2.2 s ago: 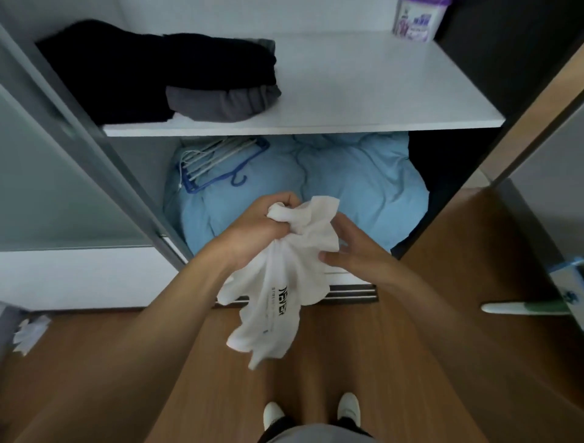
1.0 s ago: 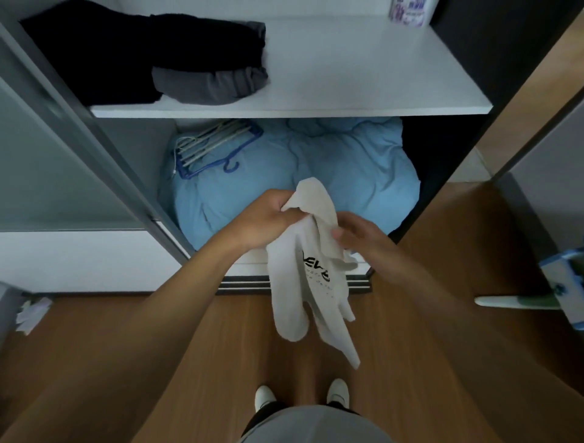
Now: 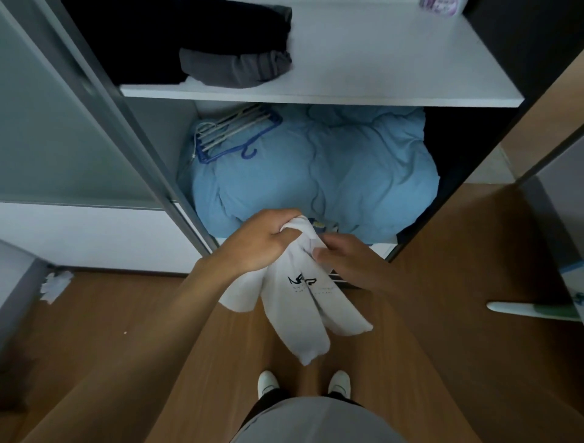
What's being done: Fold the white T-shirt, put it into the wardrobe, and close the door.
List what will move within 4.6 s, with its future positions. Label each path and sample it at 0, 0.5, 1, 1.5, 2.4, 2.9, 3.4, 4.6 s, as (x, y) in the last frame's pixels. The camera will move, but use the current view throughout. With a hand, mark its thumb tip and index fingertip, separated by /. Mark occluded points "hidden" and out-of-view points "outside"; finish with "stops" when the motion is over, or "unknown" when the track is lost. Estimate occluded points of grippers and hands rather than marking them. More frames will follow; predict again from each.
white T-shirt: (297, 283) (313, 269) (318, 261) (300, 277) (314, 302) (325, 307) (318, 306) (321, 297)
left hand: (296, 228)/(299, 238) (264, 228)/(270, 231) (253, 223)/(259, 236) (259, 232)/(248, 249) (265, 300)/(262, 288) (330, 270)/(330, 265) (335, 285)/(333, 271) (299, 282)/(303, 271)
right hand: (313, 246)/(315, 255) (359, 231)/(359, 243) (360, 234)/(369, 252) (368, 251)/(376, 261) (375, 261)/(376, 267) (328, 271)/(327, 270) (336, 281)/(325, 279) (314, 257)/(323, 254)

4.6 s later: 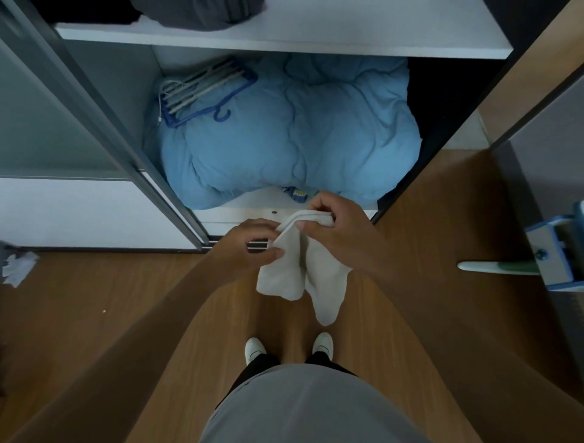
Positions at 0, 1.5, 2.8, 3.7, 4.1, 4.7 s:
white T-shirt: (306, 263) (306, 266) (296, 276) (289, 266) (301, 266) (283, 259)
left hand: (282, 249)/(286, 238) (247, 221)/(261, 221) (273, 215)/(276, 224) (277, 219)/(280, 226) (268, 228)/(276, 217) (280, 245)/(274, 224)
right hand: (297, 221)/(307, 218) (295, 258)/(313, 254) (336, 241)/(313, 259) (310, 240)/(310, 237) (327, 237)/(327, 238) (313, 242)/(320, 240)

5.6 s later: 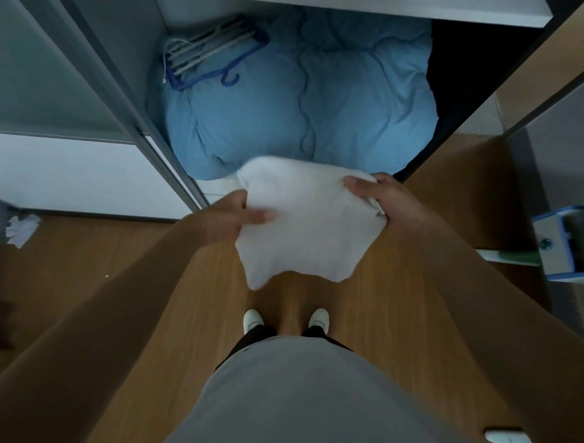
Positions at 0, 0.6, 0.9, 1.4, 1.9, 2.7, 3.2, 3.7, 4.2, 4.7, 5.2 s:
white T-shirt: (307, 219) (293, 236) (277, 249) (257, 210) (199, 73) outside outside outside outside outside outside
left hand: (274, 209)/(280, 206) (244, 212)/(258, 218) (245, 209)/(244, 209) (231, 199)/(231, 163) (141, 49)/(131, 35) outside outside outside outside outside outside
right hand: (342, 182)/(340, 198) (340, 210)/(332, 212) (323, 229)/(330, 217) (305, 207)/(301, 188) (270, 47)/(272, 48) outside outside outside outside outside outside

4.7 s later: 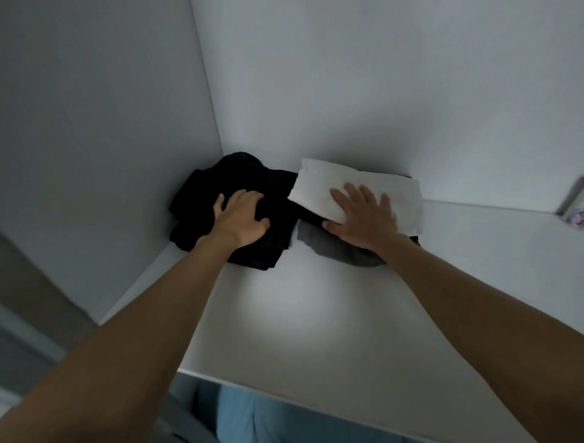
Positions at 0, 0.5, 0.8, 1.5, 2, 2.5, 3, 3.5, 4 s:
pile of black clothes: (233, 210) (160, 257) (160, 257) hidden hidden hidden hidden hidden hidden
stack of folded grey and black clothes: (339, 242) (366, 245) (366, 245) (366, 245) hidden hidden hidden hidden hidden
sliding wardrobe door with frosted glass: (27, 347) (27, 347) outside (43, 435) outside outside outside outside outside
left hand: (266, 219)/(262, 194) (142, 366)/(153, 337) (90, 422)/(81, 381) outside/(226, 440) outside outside outside unknown
right hand: (324, 222)/(334, 192) (193, 209)/(183, 220) (1, 253)/outside (236, 302)/(168, 358) outside outside unknown

